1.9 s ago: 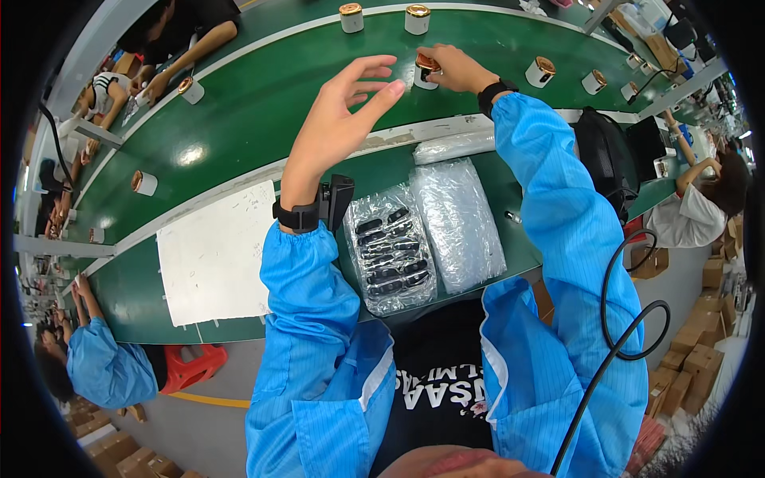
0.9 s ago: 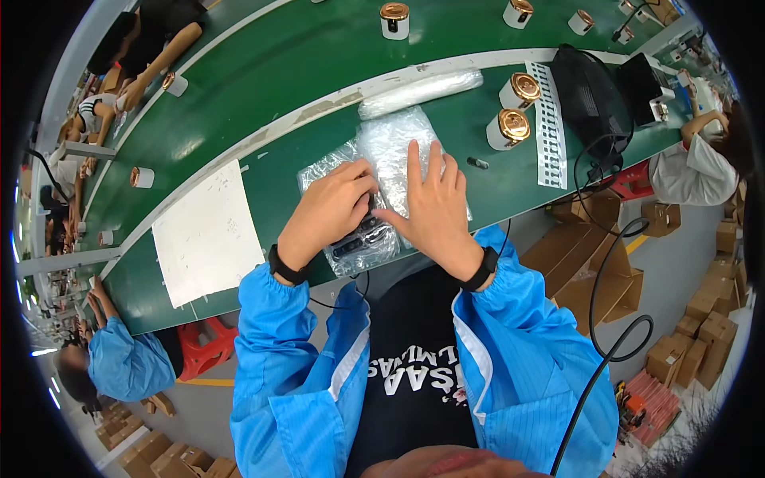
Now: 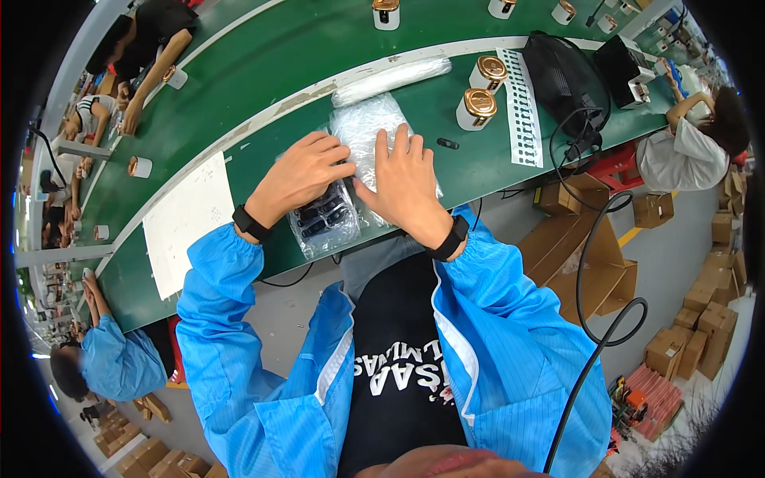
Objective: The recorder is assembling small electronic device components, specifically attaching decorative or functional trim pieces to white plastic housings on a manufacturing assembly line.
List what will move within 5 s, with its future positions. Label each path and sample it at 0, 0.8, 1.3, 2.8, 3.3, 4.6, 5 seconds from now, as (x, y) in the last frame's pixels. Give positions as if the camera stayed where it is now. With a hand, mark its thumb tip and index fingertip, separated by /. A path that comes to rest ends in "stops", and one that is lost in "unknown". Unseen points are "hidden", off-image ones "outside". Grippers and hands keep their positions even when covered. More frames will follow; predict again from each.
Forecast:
white housing with gold top: (488, 74) (488, 74) (488, 74) (481, 44) (242, 55) (221, 62) (229, 58)
stack of clear plastic sheets: (380, 153) (381, 152) (372, 162) (370, 180) stops
clear sheet of black trim pieces: (319, 201) (326, 193) (330, 188) (367, 179) stops
stack of plastic sheets with black trims: (320, 206) (277, 219) (280, 222) (306, 220) stops
left hand: (332, 177)/(342, 170) (273, 213)/(252, 186) (280, 216)/(272, 187) (363, 116)/(359, 71) (219, 36)/(277, 13) (180, 41)/outside (194, 35)/(267, 1)
right hand: (364, 180)/(387, 131) (369, 180)/(388, 132) (371, 175)/(378, 146) (470, 38)/(495, 34) (384, 167)/(376, 158) (311, 47)/(285, 28) (326, 42)/(308, 31)

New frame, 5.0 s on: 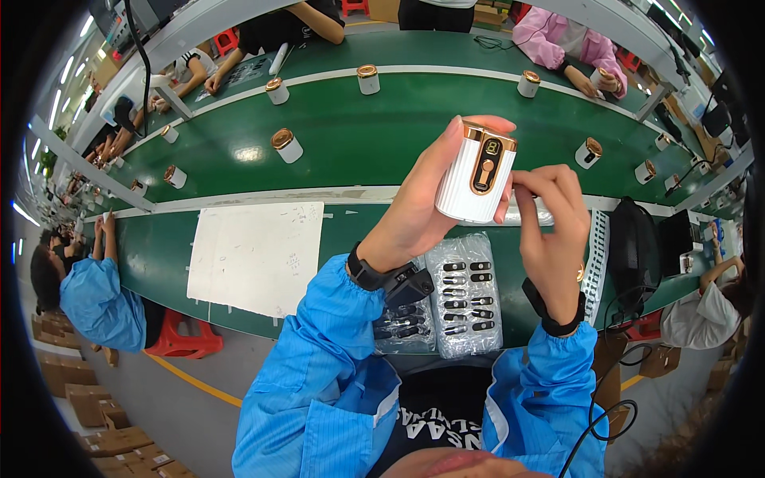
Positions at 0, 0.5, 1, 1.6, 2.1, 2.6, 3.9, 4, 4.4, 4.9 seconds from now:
white housing with gold top: (476, 173) (482, 177) (484, 178) (491, 185) (494, 156) (478, 132) (510, 141) stops
white housing with gold top: (287, 146) (287, 146) (287, 146) (287, 146) (287, 146) (287, 146) (361, 158) (361, 153) (414, 157) (437, 173)
black oval trim piece: hidden (522, 183) (496, 175) (499, 180) (506, 161) hidden (513, 148) stops
black oval trim piece: hidden hidden hidden hidden hidden hidden (495, 315) (497, 296) (504, 168) hidden
left hand: (445, 111)/(514, 128) (462, 117)/(519, 135) (468, 120)/(523, 141) (483, 131)/(515, 128) (510, 177)/(501, 122) (423, 135)/(404, 96) (393, 150)/(373, 142) (396, 133)/(379, 133) (386, 92)/(468, 112) (409, 97)/(488, 122)
right hand: (525, 190)/(519, 174) (545, 182)/(544, 162) (520, 179)/(515, 155) (517, 175)/(510, 131) (523, 145)/(509, 119) (475, 130)/(472, 108) (495, 319)/(497, 313) (503, 308)/(507, 304) (518, 185)/(518, 171) (519, 182)/(513, 152)

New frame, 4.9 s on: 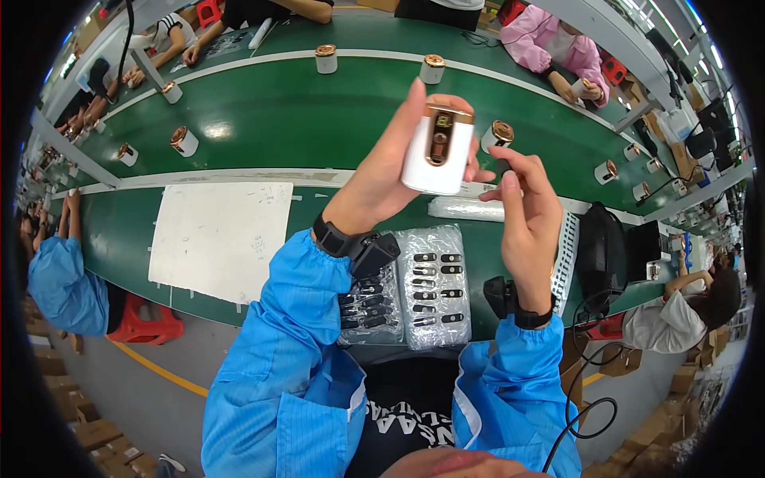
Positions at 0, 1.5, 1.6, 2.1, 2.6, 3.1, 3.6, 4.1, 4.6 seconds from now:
white housing with gold top: (438, 149) (452, 178) (449, 177) (446, 174) (450, 176) (476, 181) (500, 156) (442, 131) (395, 119)
black oval trim piece: hidden (487, 171) (476, 170) (464, 166) (467, 167) (475, 173) (497, 155) (453, 129) (413, 121)
left hand: (399, 77)/(476, 111) (447, 95)/(487, 129) (450, 94)/(487, 130) (443, 94)/(488, 126) (448, 96)/(490, 123) (455, 108)/(486, 112) (485, 169)/(482, 113) (446, 122)/(451, 92) (400, 125)/(391, 89)
right hand: (502, 174)/(498, 143) (499, 166)/(500, 145) (491, 166)/(490, 147) (482, 162)/(481, 143) (481, 161)/(482, 138) (478, 164)/(468, 128) (508, 138)/(486, 112) (463, 112)/(447, 96) (425, 109)/(413, 84)

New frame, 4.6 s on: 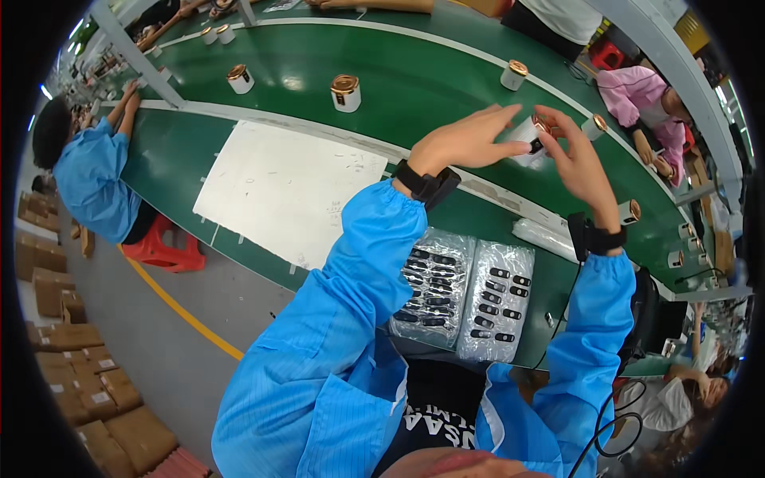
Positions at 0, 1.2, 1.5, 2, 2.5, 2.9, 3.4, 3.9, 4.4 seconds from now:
white housing with gold top: (531, 140) (627, 205) (650, 227) stops
white housing with gold top: (345, 92) (447, 133) (452, 130) (532, 156) (600, 204) (610, 210) (606, 212) (598, 212) (597, 212)
black oval trim piece: (535, 145) hidden hidden (610, 204) (610, 204) (610, 204) (610, 204) hidden hidden
black oval trim piece: (504, 337) (503, 336) (502, 335) (557, 244) (588, 235) (620, 234) (617, 233) (598, 215) (598, 209)
left hand: (520, 143)/(516, 104) (453, 125)/(441, 106) (443, 132)/(442, 113) (519, 117)/(526, 128) (574, 133)/(593, 168) (591, 138)/(606, 175) (596, 146)/(610, 179) (598, 150)/(612, 184) (601, 157)/(613, 180)
right hand: (543, 135)/(537, 107) (502, 342)/(508, 334) (507, 343)/(509, 337) (561, 252)/(560, 231) (595, 229)/(591, 211) (630, 231)/(626, 213) (622, 235)/(629, 220) (609, 223)/(616, 205) (608, 215)/(618, 195)

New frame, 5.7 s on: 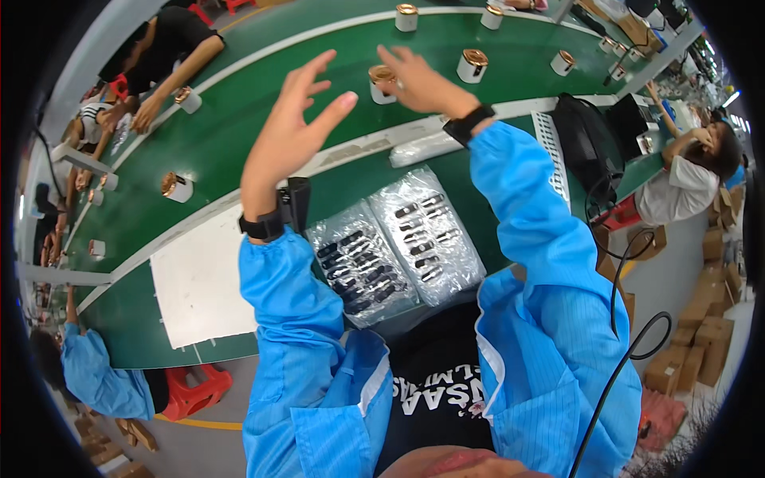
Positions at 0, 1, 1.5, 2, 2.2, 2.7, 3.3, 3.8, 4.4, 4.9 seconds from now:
white housing with gold top: hidden (400, 114) (321, 82) (318, 86) (312, 85) (346, 96) (359, 94) (362, 96) (356, 94) (362, 99)
black oval trim piece: (446, 235) (446, 235) (444, 236) (445, 237) (452, 236) (421, 92) (451, 88) (396, 101) (380, 90) (386, 95)
left hand: (353, 99)/(334, 56) (411, 101)/(432, 82) (280, 46)/(363, 31) (272, 45)/(362, 27) (267, 45)/(359, 25) (297, 48)/(394, 34) (317, 48)/(397, 44) (323, 50)/(398, 48) (336, 48)/(400, 49) (341, 46)/(400, 41)
right hand: (390, 81)/(387, 54) (457, 203)/(458, 192) (455, 243)/(453, 232) (455, 242)/(454, 231) (457, 241)/(456, 231) (447, 108)/(440, 90) (451, 98)/(441, 64) (416, 95)/(402, 69) (402, 88)/(384, 64) (400, 76)/(382, 39)

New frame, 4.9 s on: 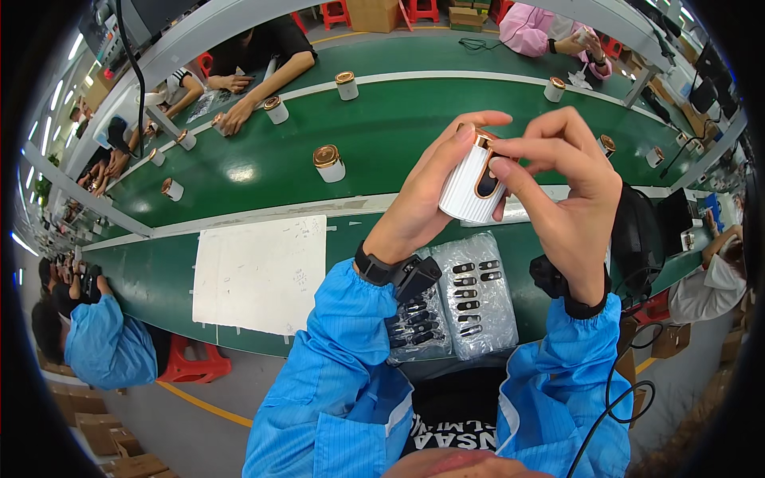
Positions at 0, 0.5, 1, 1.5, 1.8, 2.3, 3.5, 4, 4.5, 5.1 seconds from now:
white housing with gold top: (476, 178) (484, 156) (470, 135) (500, 147) stops
white housing with gold top: (329, 163) (329, 163) (329, 163) (374, 160) (398, 168) (490, 184) (527, 201) (514, 198) (506, 201) (506, 210)
black oval trim piece: (489, 174) (494, 159) (498, 156) (501, 154) (501, 154) (501, 154) (501, 154) (501, 154) (501, 154) hidden
black oval trim piece: (470, 330) (470, 330) (470, 330) (470, 330) (466, 332) (526, 243) (525, 208) (512, 195) (499, 195) (498, 201)
left hand: (460, 119)/(505, 123) (496, 164)/(486, 114) (432, 163)/(417, 121) (366, 142)/(356, 131) (375, 106)/(396, 109) (450, 115)/(498, 130) (460, 122)/(514, 138) stops
right hand: (504, 161)/(498, 126) (505, 148)/(488, 117) (472, 138)/(466, 110) (481, 233)/(478, 216) (476, 338)/(479, 329) (519, 268)/(522, 259) (537, 203)/(537, 178) (521, 199)/(523, 174) (513, 193)/(514, 170) (512, 183)/(511, 143)

